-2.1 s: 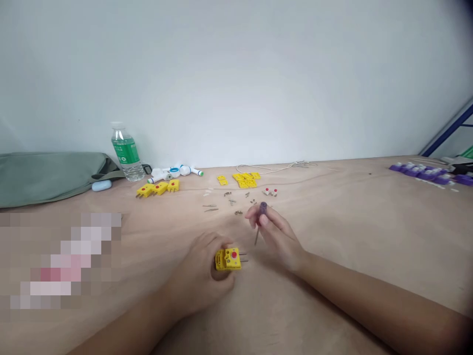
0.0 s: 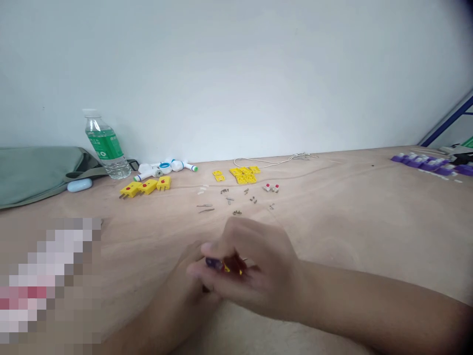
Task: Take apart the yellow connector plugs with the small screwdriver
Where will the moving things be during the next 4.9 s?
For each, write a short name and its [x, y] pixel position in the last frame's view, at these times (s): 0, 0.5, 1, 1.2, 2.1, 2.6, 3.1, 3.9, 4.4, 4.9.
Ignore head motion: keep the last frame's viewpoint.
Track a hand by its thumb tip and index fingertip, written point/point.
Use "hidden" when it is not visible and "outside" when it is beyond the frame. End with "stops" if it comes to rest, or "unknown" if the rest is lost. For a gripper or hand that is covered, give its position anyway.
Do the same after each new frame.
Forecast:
small purple-handled screwdriver: [217, 265] [234, 238] [242, 242] [235, 240] [236, 241] [231, 240] [230, 247] [231, 245] [235, 251] [240, 252]
right hand: [200, 281]/[220, 274] [234, 228]/[224, 227] [236, 244]/[251, 238] [239, 233]/[223, 231] [235, 245]/[236, 226] [235, 239]/[218, 228] [235, 247]/[220, 252] [237, 245]/[220, 216] [229, 241]/[241, 229] [225, 258]/[228, 244]

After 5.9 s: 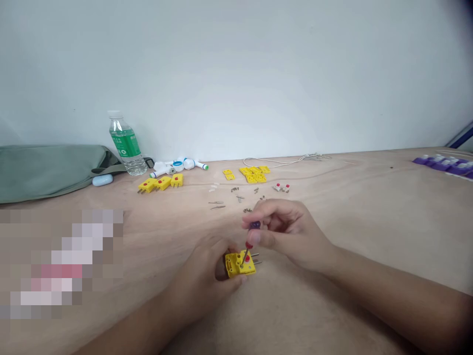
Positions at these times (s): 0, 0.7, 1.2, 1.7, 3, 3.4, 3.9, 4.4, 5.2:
yellow connector plug: [240, 263] [240, 264] [241, 264] [241, 267] [239, 268] [241, 273] [246, 270] stops
small purple-handled screwdriver: [250, 243] [252, 232] [250, 240] [252, 240] [244, 245] [223, 242] [248, 233] [255, 238] [253, 244]
left hand: [241, 275]/[242, 259] [242, 275]/[245, 265] [242, 274]/[242, 265] [243, 276]/[243, 267] [246, 275]/[243, 270] [243, 256]/[248, 266] [254, 281]/[251, 264] [246, 279]/[255, 271] [252, 276]/[255, 275]
right hand: [248, 238]/[245, 226] [248, 222]/[257, 220] [241, 244]/[256, 231] [253, 243]/[239, 235] [248, 246]/[247, 233] [236, 263]/[233, 220] [244, 227]/[243, 210] [255, 231]/[255, 213] [256, 232]/[246, 227]

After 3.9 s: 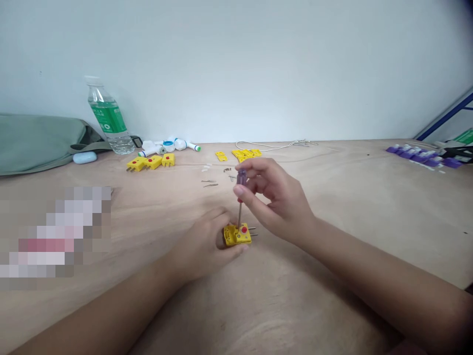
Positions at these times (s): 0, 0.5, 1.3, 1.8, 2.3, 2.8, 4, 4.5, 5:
small purple-handled screwdriver: [241, 196] [247, 202] [245, 204] [249, 207] [251, 209] [251, 213] [250, 207] stops
left hand: [244, 243]/[242, 231] [236, 242]/[245, 235] [242, 239]/[245, 238] [242, 233]/[246, 238] [250, 224]/[255, 224] [250, 225]/[246, 227] [241, 245]/[244, 231] [237, 240]/[243, 237] [237, 240]/[243, 236]
right hand: [238, 191]/[237, 176] [247, 196]/[248, 179] [249, 193]/[239, 191] [247, 201]/[261, 192] [253, 204]/[250, 187] [249, 202]/[240, 190] [255, 199]/[246, 189] [255, 200]/[246, 181] [257, 199]/[249, 176]

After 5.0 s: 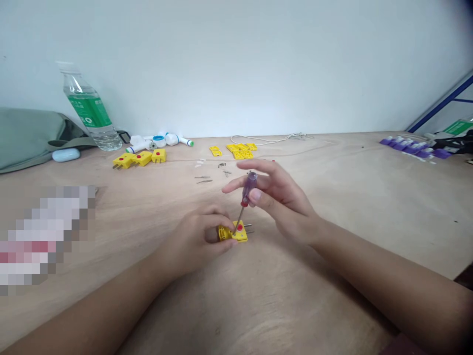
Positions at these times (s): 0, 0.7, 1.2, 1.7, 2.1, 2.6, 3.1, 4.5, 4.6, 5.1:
small purple-handled screwdriver: [245, 201] [243, 204] [244, 202] [246, 200] [251, 192] [304, 159] [286, 173] [258, 201] stops
left hand: [231, 238]/[239, 234] [232, 238]/[238, 234] [233, 239]/[239, 235] [233, 239]/[238, 235] [236, 234]/[238, 235] [224, 202]/[228, 203] [248, 176]/[252, 176] [238, 240]/[243, 228] stops
right hand: [252, 195]/[241, 170] [255, 193]/[246, 177] [249, 201]/[246, 171] [257, 196]/[250, 171] [264, 187]/[260, 162] [304, 155]/[300, 138] [287, 177]/[277, 168] [261, 199]/[261, 172] [261, 198]/[263, 171] [260, 204]/[266, 175]

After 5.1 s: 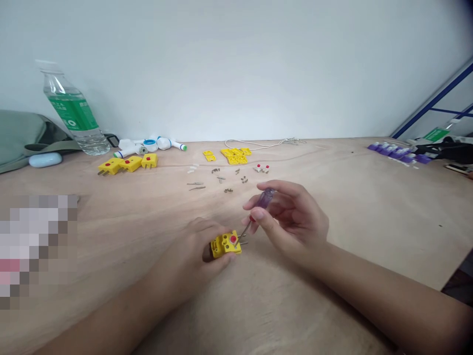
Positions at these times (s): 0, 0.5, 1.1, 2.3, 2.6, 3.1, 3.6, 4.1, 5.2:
small purple-handled screwdriver: [255, 214] [257, 224] [255, 222] [254, 221] [261, 228] [253, 222] [260, 228] [261, 229] [255, 224]
right hand: [254, 217]/[260, 187] [254, 229]/[261, 201] [248, 215]/[263, 213] [261, 215]/[234, 215] [255, 231]/[260, 210] [259, 212]/[239, 209] [260, 224]/[271, 207] [268, 229]/[274, 215] [259, 222]/[251, 219]

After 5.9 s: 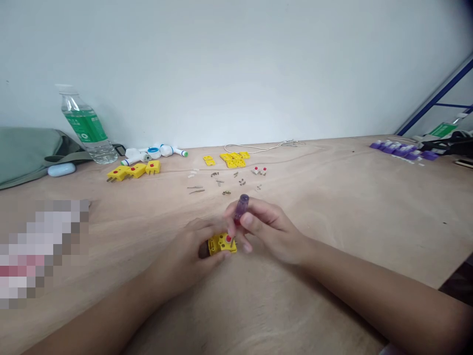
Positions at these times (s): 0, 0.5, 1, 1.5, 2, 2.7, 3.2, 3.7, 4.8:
small purple-handled screwdriver: [238, 218] [235, 222] [239, 225] [235, 216] [236, 222] [236, 219] [232, 213] [230, 215] [250, 186]
left hand: [227, 251]/[239, 242] [224, 252]/[234, 241] [224, 253]/[229, 248] [224, 252]/[232, 242] [224, 253]/[230, 245] [224, 253]/[230, 246] [223, 252]/[231, 246] [223, 253]/[229, 248] [225, 241]/[230, 244]
right hand: [243, 215]/[228, 218] [234, 230]/[235, 230] [232, 243]/[244, 235] [233, 240]/[226, 228] [234, 241]/[233, 240] [232, 242]/[234, 235] [231, 234]/[224, 239] [231, 232]/[230, 234] [246, 203]/[242, 201]

